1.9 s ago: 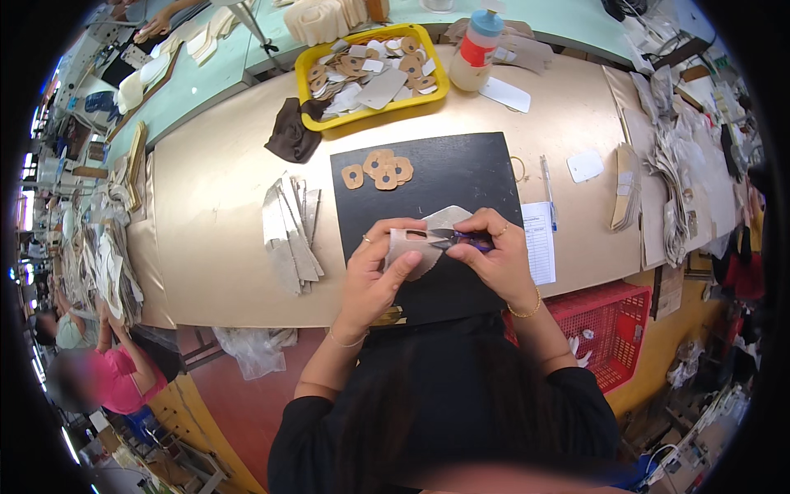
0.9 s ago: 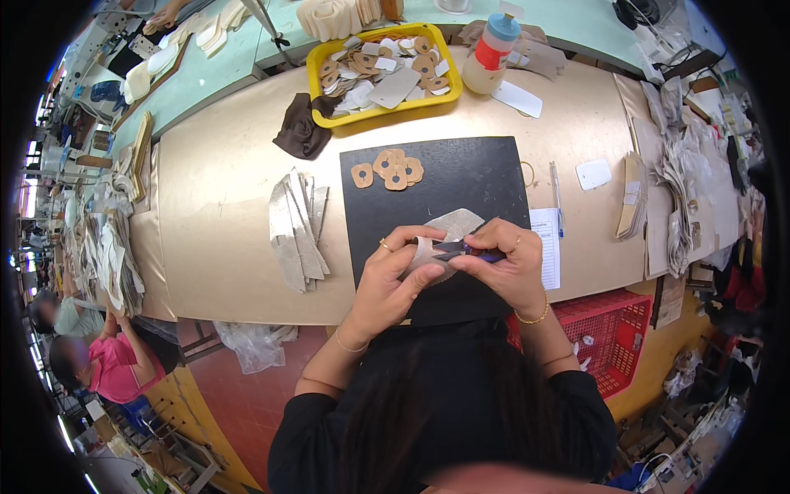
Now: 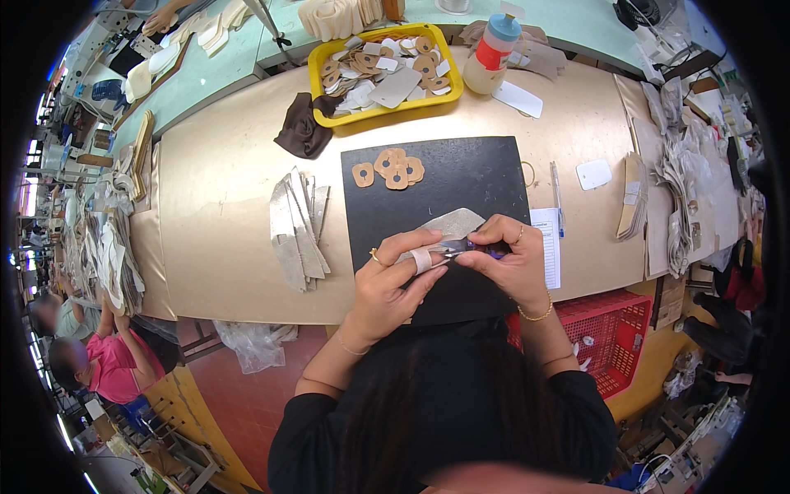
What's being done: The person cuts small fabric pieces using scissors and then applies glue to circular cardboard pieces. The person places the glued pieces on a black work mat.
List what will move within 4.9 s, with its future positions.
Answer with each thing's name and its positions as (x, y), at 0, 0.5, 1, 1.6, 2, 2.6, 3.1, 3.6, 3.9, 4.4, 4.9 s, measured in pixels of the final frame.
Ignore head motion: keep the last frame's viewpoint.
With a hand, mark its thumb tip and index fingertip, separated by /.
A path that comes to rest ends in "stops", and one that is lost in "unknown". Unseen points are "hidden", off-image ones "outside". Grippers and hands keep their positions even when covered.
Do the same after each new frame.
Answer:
purple thread snips: (469, 248) (472, 254) (471, 256) (471, 257) (472, 258) (468, 262) (467, 262) (471, 264) (471, 264) (471, 246) (473, 242)
beige fabric piece with cut-out: (425, 258) (431, 269) (433, 270) (435, 273) (445, 296) (450, 301) (445, 308) (447, 313) (448, 315) (451, 296) (418, 246)
left hand: (439, 269)/(438, 254) (440, 283)/(444, 267) (442, 284)/(446, 270) (443, 287)/(447, 276) (431, 302)/(435, 290) (433, 298)/(454, 285) (427, 295)/(463, 271) (436, 299)/(470, 274) (438, 302)/(472, 276) (445, 290)/(459, 269) (432, 257)/(428, 254)
right hand: (455, 259)/(472, 241) (458, 267)/(478, 247) (460, 265)/(480, 248) (461, 271)/(478, 251) (458, 278)/(474, 253) (457, 279)/(482, 259) (459, 278)/(489, 256) (463, 283)/(491, 259) (464, 286)/(492, 259) (469, 265)/(493, 244) (449, 255)/(473, 239)

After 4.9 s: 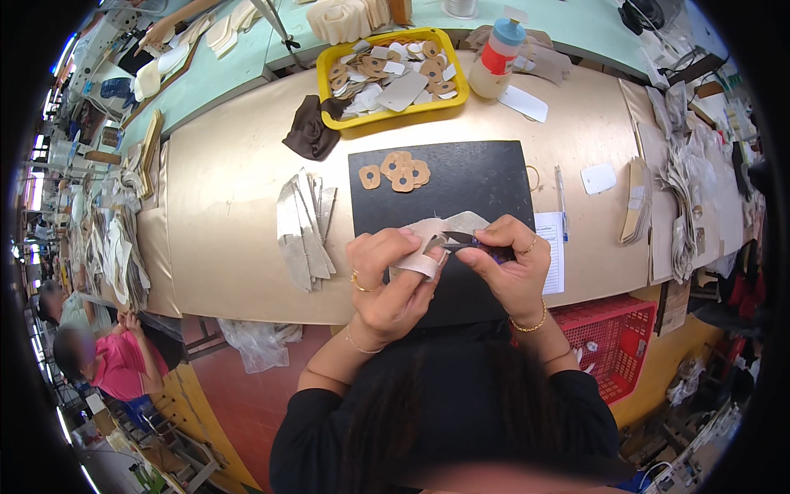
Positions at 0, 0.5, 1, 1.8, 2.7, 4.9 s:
purple thread snips: (476, 243) (473, 243) (474, 242) (500, 233) (495, 225) (467, 268)
beige fabric piece with cut-out: (422, 247) (419, 247) (420, 247) (295, 237) stops
beige fabric piece with cut-out: (463, 224) (463, 224) (463, 224) (463, 224) (448, 262) (420, 278)
left hand: (436, 258)/(432, 255) (434, 260)/(429, 263) (428, 261)/(429, 261) (253, 232)/(287, 242) (429, 266)/(437, 264) (433, 279)/(439, 270)
right hand: (453, 257)/(477, 241) (452, 255)/(480, 244) (453, 255)/(482, 244) (476, 236)/(494, 227) (473, 225)/(478, 215) (452, 289)/(468, 260)

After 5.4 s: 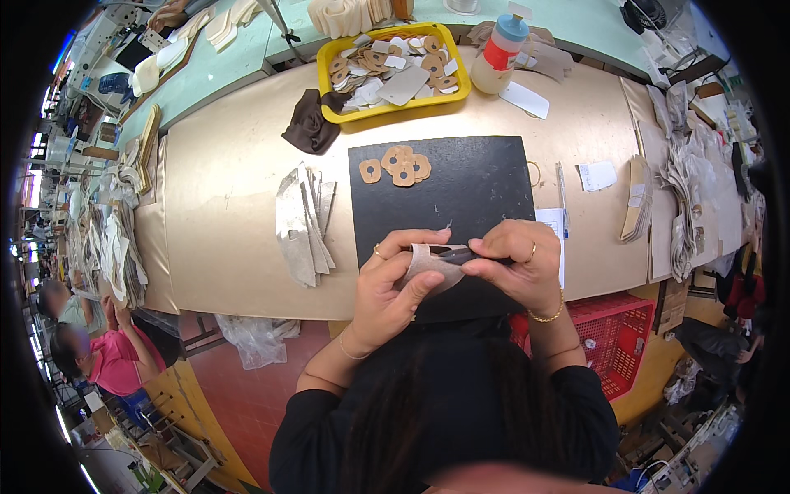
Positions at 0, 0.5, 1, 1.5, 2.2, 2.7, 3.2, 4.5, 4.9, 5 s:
beige fabric piece with cut-out: (430, 264) (431, 264) (432, 264) (427, 247) (433, 247) (432, 246) (439, 258) (449, 269) (449, 292) (449, 294)
left hand: (442, 277)/(442, 262) (445, 277)/(444, 258) (445, 276)/(442, 259) (439, 258)/(441, 247) (439, 253)/(440, 249) (430, 258)/(433, 249) (439, 271)/(439, 265) (442, 285)/(448, 269) (437, 300)/(441, 283) (438, 301)/(443, 282)
right hand: (458, 273)/(479, 253) (457, 271)/(477, 252) (458, 264)/(480, 250) (454, 257)/(477, 243) (461, 251)/(485, 246) (462, 253)/(482, 242) (466, 256)/(482, 247) (470, 267)/(484, 251) (462, 281)/(476, 256) (460, 282)/(474, 258)

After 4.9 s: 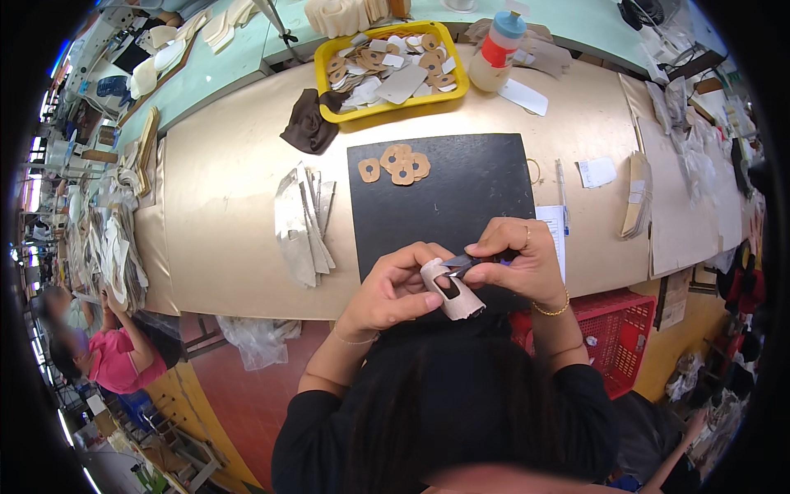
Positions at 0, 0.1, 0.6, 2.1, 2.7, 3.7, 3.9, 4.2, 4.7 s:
purple thread snips: (476, 259) (474, 262) (472, 260) (474, 269) (486, 271) (493, 174) stops
beige fabric piece with cut-out: (449, 290) (449, 293) (450, 301) (443, 320) (439, 323) (291, 221) (281, 215) stops
left hand: (438, 299)/(441, 281) (438, 300)/(443, 280) (435, 296)/(443, 279) (433, 301)/(453, 288) (432, 306)/(455, 293) (302, 224)/(272, 224) (305, 200)/(271, 187) (349, 82)/(341, 74) (380, 56)/(360, 46)
right hand: (463, 279)/(476, 255) (461, 281)/(474, 256) (462, 273)/(487, 261) (469, 284)/(495, 264) (480, 281)/(490, 261) (494, 188)/(507, 159) (484, 181)/(489, 156) (472, 181)/(470, 162) (481, 190)/(479, 174)

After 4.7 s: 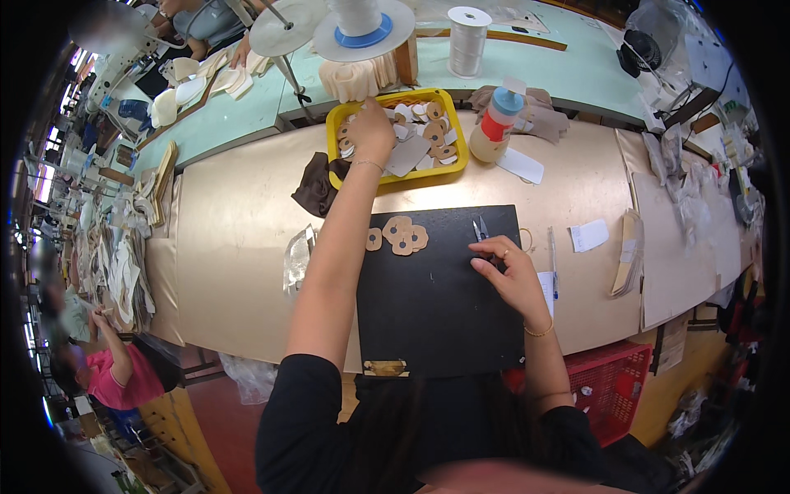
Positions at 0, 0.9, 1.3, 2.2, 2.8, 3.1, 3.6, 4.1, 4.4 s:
stack of brown cardboard rings: (370, 114) (380, 203) (388, 225) (403, 247) (407, 245) (389, 234) (425, 262) (421, 275) (420, 280)
white-backed cardboard ring: hidden hidden hidden hidden (383, 116) (404, 181) (446, 246) (424, 269) (425, 275)
left hand: (387, 121)/(369, 109) (378, 208)/(391, 195) (391, 218)/(396, 203) (400, 217)/(413, 223) (403, 217)/(417, 223) (368, 207)/(398, 199) (416, 238)/(434, 227) (406, 248)/(429, 245) (408, 262)/(429, 252)
right hand: (474, 262)/(473, 246) (375, 174)/(369, 174) (390, 204)/(397, 203) (386, 122)/(369, 114) (382, 117)/(381, 108) (404, 177)/(401, 172) (451, 245)/(445, 226) (439, 286)/(438, 267) (485, 242)/(490, 221)

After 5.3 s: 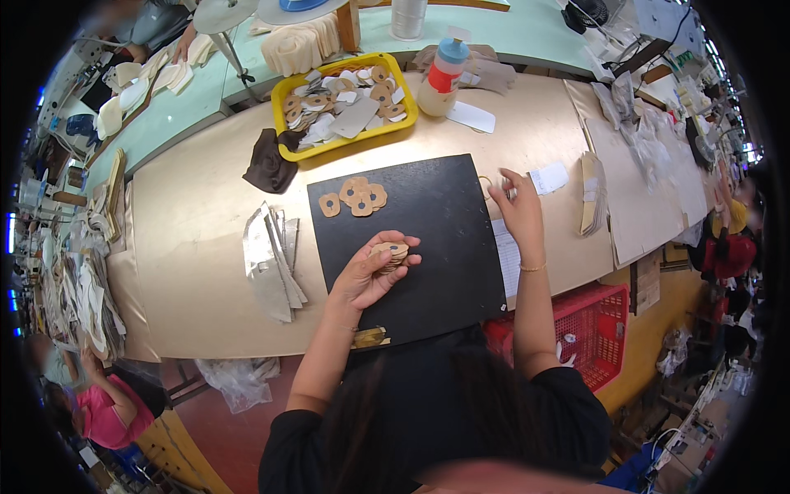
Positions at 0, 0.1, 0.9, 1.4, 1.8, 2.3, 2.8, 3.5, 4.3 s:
small white square card: (459, 35) (459, 35) (480, 24) (460, 139) (460, 179) stops
left hand: (387, 255)/(399, 231) (393, 257)/(404, 230) (389, 254)/(403, 241) (397, 262)/(403, 250) stops
right hand: (490, 184)/(503, 161) (469, 137)/(480, 116) (487, 19)/(480, 22) (465, 133)/(461, 129) (468, 50)/(466, 53) (450, 37)/(460, 48) (468, 32)/(458, 35) (463, 33)/(463, 36) (472, 43)/(448, 72)

